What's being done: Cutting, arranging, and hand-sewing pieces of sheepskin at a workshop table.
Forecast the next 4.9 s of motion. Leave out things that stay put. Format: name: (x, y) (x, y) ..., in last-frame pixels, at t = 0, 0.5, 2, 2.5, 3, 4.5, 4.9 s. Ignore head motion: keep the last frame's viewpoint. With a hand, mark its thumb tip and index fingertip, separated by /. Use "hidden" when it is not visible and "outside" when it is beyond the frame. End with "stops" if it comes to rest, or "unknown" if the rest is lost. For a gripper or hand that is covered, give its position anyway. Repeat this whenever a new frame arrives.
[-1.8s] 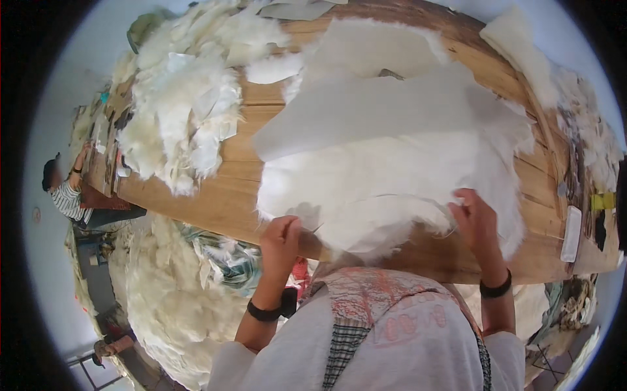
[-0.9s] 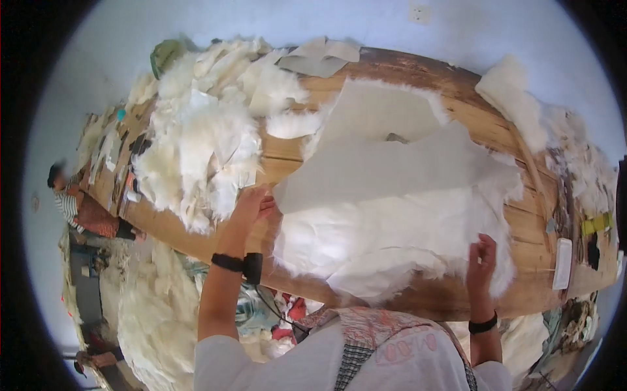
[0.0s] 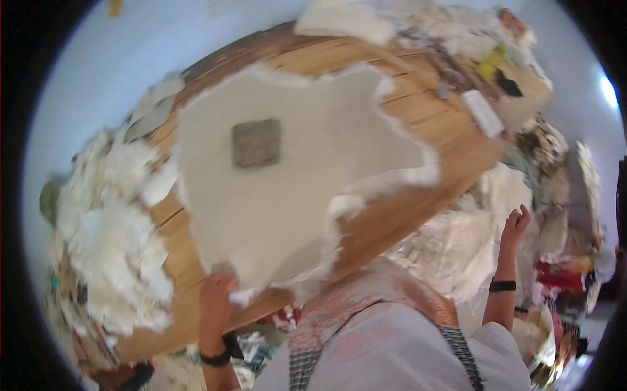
long curved wooden ruler: (402, 64) (402, 64) (402, 64) (402, 64) (385, 62) (299, 100) (338, 110)
brass-handled fur knife: (444, 91) (444, 91) (444, 91) (444, 91) (444, 91) (328, 109) (280, 192)
small white sheepskin offcut: (161, 182) (161, 182) (135, 173) hidden hidden hidden hidden
left hand: (230, 294)/(234, 283) (229, 304)/(227, 292) (145, 173)/(148, 173) (139, 220)/(133, 226) (275, 269)/(254, 250) (315, 271)/(309, 271) (319, 274)/(310, 272)
right hand: (513, 212)/(520, 205) (508, 132)/(507, 130) (427, 146)/(424, 140) (429, 148)/(428, 141) (409, 83)/(410, 74) (306, 86)/(304, 92) (256, 156)/(252, 172)

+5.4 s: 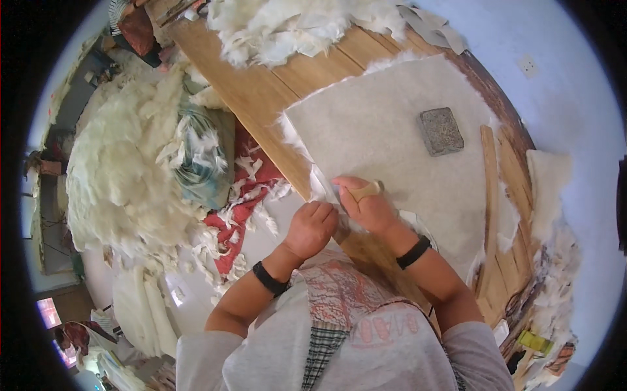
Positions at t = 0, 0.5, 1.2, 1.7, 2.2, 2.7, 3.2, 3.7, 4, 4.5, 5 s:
brass-handled fur knife: (362, 193) (359, 192) (351, 156) (332, 158) (330, 150) (490, 182) (500, 201) (378, 165) (410, 163) (414, 177) (410, 175)
white fur trimming: (320, 186) (318, 186) (314, 181) (312, 187) (201, 175) hidden hidden hidden hidden hidden hidden
left hand: (330, 225)/(334, 217) (327, 213)/(326, 208) (322, 201)/(320, 189) (304, 181)/(305, 184) (184, 192)/(186, 186) (332, 147)/(322, 117) (353, 204)/(365, 163) (377, 211)/(410, 172) (397, 187)/(425, 176) (407, 193)/(416, 200) (403, 196)/(414, 203)
right hand: (342, 191)/(338, 183) (339, 197)/(335, 187) (332, 164)/(326, 163) (319, 167)/(321, 168) (314, 157)/(316, 154) (473, 192)/(478, 183) (489, 197)/(497, 192) (355, 179)/(364, 162) (408, 198)/(435, 190) (401, 224)/(399, 233) (402, 236)/(401, 247)

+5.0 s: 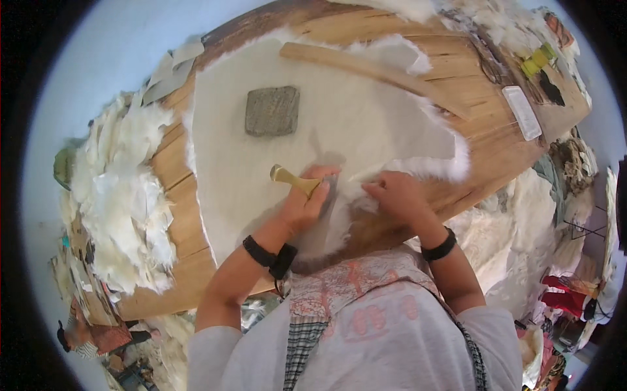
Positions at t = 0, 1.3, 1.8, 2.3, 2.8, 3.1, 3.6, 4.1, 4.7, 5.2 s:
long curved wooden ruler: (380, 72) (380, 72) (380, 72) (380, 72) (380, 72) (380, 72) (380, 72) (365, 69) (427, 41) (424, 29)
brass-handled fur knife: (302, 184) (336, 172) (325, 190) (323, 214) (311, 223) (317, 191) (367, 109) (457, 113) hidden hidden
thin white fur strip: (359, 194) (355, 194) (358, 197) (357, 204) (467, 161) hidden hidden hidden hidden hidden
left hand: (326, 186)/(337, 173) (347, 178)/(354, 169) (341, 192)/(347, 181) (335, 207)/(340, 193) (326, 217)/(333, 203) (330, 196)/(342, 185) (334, 212)/(328, 169) (328, 248)/(297, 232) (324, 268)/(307, 257) (303, 287)/(282, 276)
right hand: (369, 191)/(381, 192) (357, 195)/(359, 190) (363, 192)/(370, 192) (368, 198)/(373, 198) (477, 168)/(485, 167) (458, 214)/(461, 194) (365, 123)/(370, 122) (425, 99)/(427, 87) (461, 73)/(463, 60) (455, 72)/(455, 53)

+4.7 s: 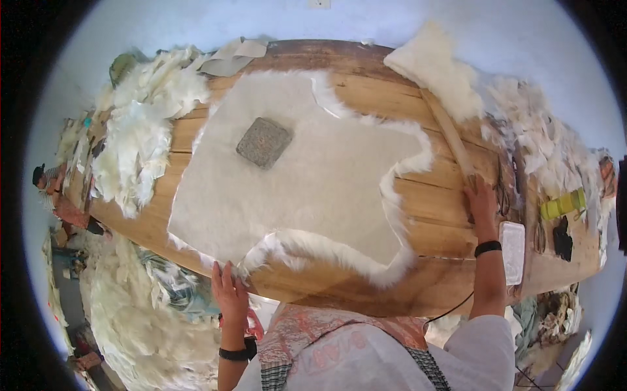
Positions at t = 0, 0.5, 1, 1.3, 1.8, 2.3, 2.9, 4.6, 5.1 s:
large grey paper pattern: (289, 176) (289, 176) (289, 176) (289, 176) (289, 176) (289, 176) (281, 171) (137, 150) (131, 155)
square grey stone weight: (264, 143) (264, 143) (270, 134) (260, 136) (172, 146) stops
long curved wooden ruler: (453, 142) (451, 129) (457, 145) stops
left hand: (236, 281)/(228, 264) (209, 281)/(200, 263) (298, 157)/(275, 126) (277, 154)/(265, 121) (190, 153)/(175, 139) (190, 183)/(192, 175) (182, 201)/(183, 185) (132, 182)/(132, 177) (176, 214)/(185, 217)
right hand: (468, 188)/(479, 175) (460, 185)/(471, 165) (348, 219)/(363, 195) (354, 220)/(367, 198) (380, 222)/(393, 208) (389, 227)/(405, 223) (380, 226)/(400, 216) (400, 280)/(409, 270) (394, 265)/(390, 250)

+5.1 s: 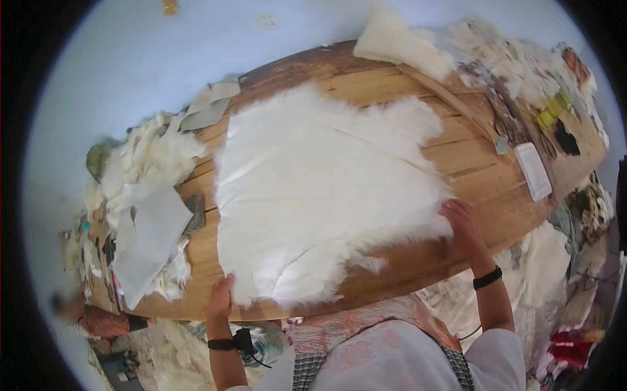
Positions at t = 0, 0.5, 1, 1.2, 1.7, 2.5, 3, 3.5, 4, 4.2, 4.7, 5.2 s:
large white sheepskin: (318, 191) (318, 212) (328, 189) (330, 192) (313, 211) (351, 194) (283, 185) (287, 182) (415, 33) (414, 38) stops
left hand: (225, 276)/(234, 275) (181, 228)/(192, 221) (224, 234)/(217, 227) (229, 237)/(221, 231) (162, 184)/(175, 165) (231, 287)/(235, 284) (234, 291)/(238, 286) (238, 287)/(234, 282) (240, 283)/(235, 280) (239, 281)/(234, 280) (235, 282)/(229, 279) (226, 233)/(222, 224)
right hand: (452, 223)/(444, 211) (481, 197)/(480, 188) (431, 219)/(430, 197) (421, 219)/(417, 198) (454, 210)/(434, 195) (462, 218)/(455, 208) (279, 156)/(275, 122) (303, 144)/(299, 138) (438, 98)/(441, 86) (469, 128)/(473, 117) (473, 137)/(473, 128) (456, 154)/(463, 140)

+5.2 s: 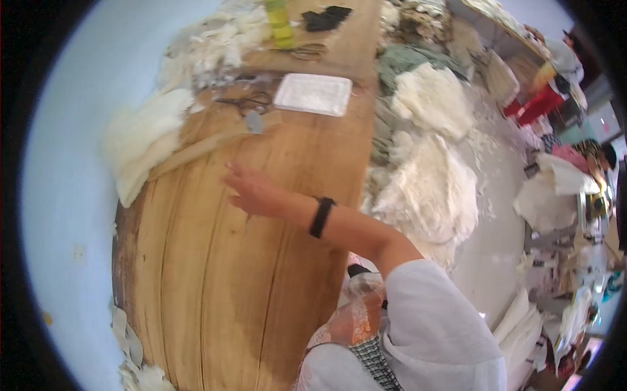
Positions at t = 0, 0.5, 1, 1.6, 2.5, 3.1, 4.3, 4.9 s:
pale paper pattern sheet: hidden hidden hidden hidden hidden (281, 337) (370, 333) (366, 338)
pale paper pattern sheet: hidden hidden hidden hidden hidden hidden (280, 341) (338, 351)
left hand: (228, 390)/(220, 388) (232, 368)/(224, 364) (299, 357)/(279, 350) (327, 302)/(286, 290) (405, 373)/(396, 371) (408, 320)/(404, 321) (373, 334)/(372, 327) (360, 332)/(359, 325)
right hand: (240, 196)/(233, 178) (451, 270)/(454, 260) (448, 241)/(445, 233) (470, 238)/(465, 231) (357, 343)/(351, 341) (307, 327)/(306, 324) (305, 329)/(293, 330) (359, 333)/(358, 336)

